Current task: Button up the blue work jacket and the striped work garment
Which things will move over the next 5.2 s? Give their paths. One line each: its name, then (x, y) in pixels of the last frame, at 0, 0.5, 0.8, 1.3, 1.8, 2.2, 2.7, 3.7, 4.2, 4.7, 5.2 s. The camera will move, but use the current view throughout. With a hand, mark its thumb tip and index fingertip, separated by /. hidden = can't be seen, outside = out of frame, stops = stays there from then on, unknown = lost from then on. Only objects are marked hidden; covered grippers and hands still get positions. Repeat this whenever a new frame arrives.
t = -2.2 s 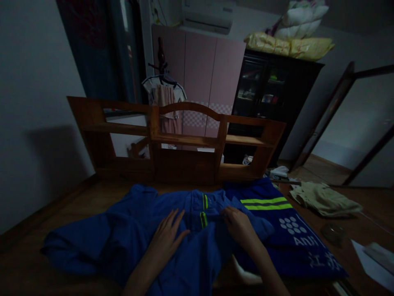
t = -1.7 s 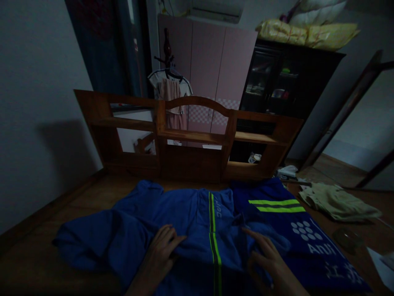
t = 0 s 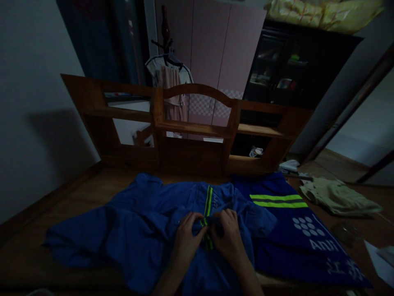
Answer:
left hand: (204, 226)/(205, 220) (203, 224)/(204, 222) (204, 225)/(208, 219) (205, 225)/(208, 221) (205, 226)/(207, 221) (205, 228)/(208, 224) (205, 228)/(207, 225) (203, 229)/(209, 218) (203, 230)/(206, 226) (190, 233)/(189, 223) (172, 239)/(174, 238)
right hand: (217, 224)/(213, 221) (212, 223)/(211, 219) (211, 226)/(212, 224) (211, 228)/(211, 224) (210, 227)/(210, 223) (210, 230)/(211, 227) (213, 227)/(212, 225) (210, 229)/(207, 226) (213, 231)/(209, 229) (219, 239)/(212, 233) (223, 245)/(211, 231)

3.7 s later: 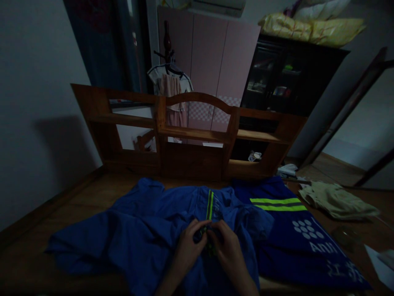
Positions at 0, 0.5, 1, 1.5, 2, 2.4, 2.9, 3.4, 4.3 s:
blue work jacket: (175, 233) (175, 233) (177, 233) (175, 229) (176, 231) (177, 225) (177, 224) (177, 228) (178, 236)
left hand: (205, 233)/(212, 221) (206, 234)/(208, 229) (193, 236)/(192, 227) (175, 243)/(177, 242) (174, 245)/(178, 244) (173, 242)/(179, 238) (176, 240)/(181, 235) (174, 243)/(177, 241) (155, 240)/(153, 240)
right hand: (213, 232)/(209, 229) (215, 234)/(212, 232) (221, 242)/(214, 236) (225, 248)/(213, 234) (189, 246)/(182, 240) (188, 246)/(185, 240) (186, 243)/(184, 243) (189, 249)/(183, 243) (193, 257)/(183, 242)

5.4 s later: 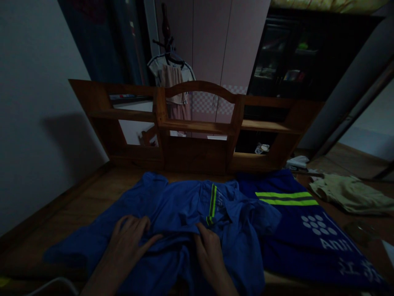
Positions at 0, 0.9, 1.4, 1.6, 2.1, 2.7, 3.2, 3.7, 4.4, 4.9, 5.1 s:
left hand: (160, 235)/(150, 231) (169, 229)/(169, 221) (169, 229)/(169, 225) (168, 231)/(169, 227) (170, 232)/(169, 229) (164, 233)/(163, 226) stops
right hand: (197, 230)/(191, 224) (168, 264)/(180, 220) (178, 232)/(173, 230) (178, 232)/(172, 229) (178, 232)/(175, 229) (174, 239)/(170, 233) stops

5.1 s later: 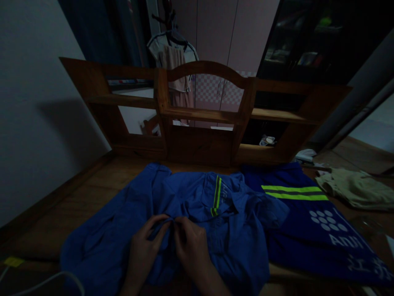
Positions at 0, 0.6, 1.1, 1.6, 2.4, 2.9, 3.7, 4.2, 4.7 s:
left hand: (168, 224)/(168, 218) (169, 224)/(168, 218) (168, 221)/(168, 218) (169, 223)/(167, 219) (170, 231)/(168, 229) (178, 231)/(181, 223) (182, 228)/(182, 225) (181, 231)/(181, 227) (179, 230)/(180, 226)
right hand: (179, 228)/(173, 223) (179, 228)/(173, 223) (179, 228)/(173, 223) (182, 227)/(178, 207) (225, 218)/(220, 201) (189, 222)/(185, 218) (192, 225)/(189, 225) (190, 228)/(190, 226) (190, 231)/(188, 229)

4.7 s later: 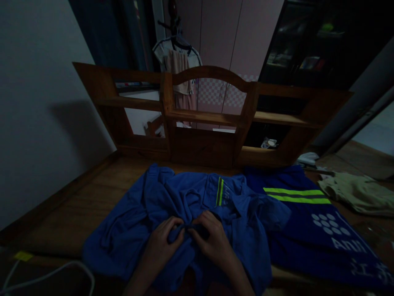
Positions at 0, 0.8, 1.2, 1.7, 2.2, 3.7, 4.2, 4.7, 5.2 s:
left hand: (182, 230)/(184, 226) (184, 233)/(185, 228) (182, 229)/(180, 222) (170, 228)/(170, 222) (169, 234)/(170, 226) (170, 236)/(169, 230) (170, 236)/(170, 229) (169, 232)/(169, 225) (172, 235)/(171, 228)
right hand: (194, 231)/(192, 229) (193, 229)/(191, 227) (196, 223)/(194, 223) (213, 216)/(211, 206) (179, 235)/(173, 221) (180, 236)/(179, 228) (180, 235)/(179, 230) (179, 236)/(179, 230) (182, 235)/(179, 230)

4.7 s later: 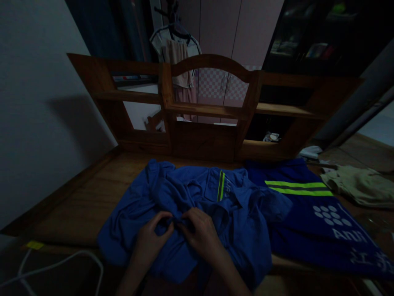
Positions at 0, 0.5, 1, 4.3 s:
blue work jacket: (190, 217) (190, 217) (190, 217) (149, 167)
left hand: (172, 223)/(172, 216) (175, 226)/(173, 219) (172, 226)/(174, 223) (156, 169)/(153, 155)
right hand: (181, 226)/(181, 221) (184, 225)/(181, 221) (184, 230)/(177, 222) (237, 207)/(235, 205)

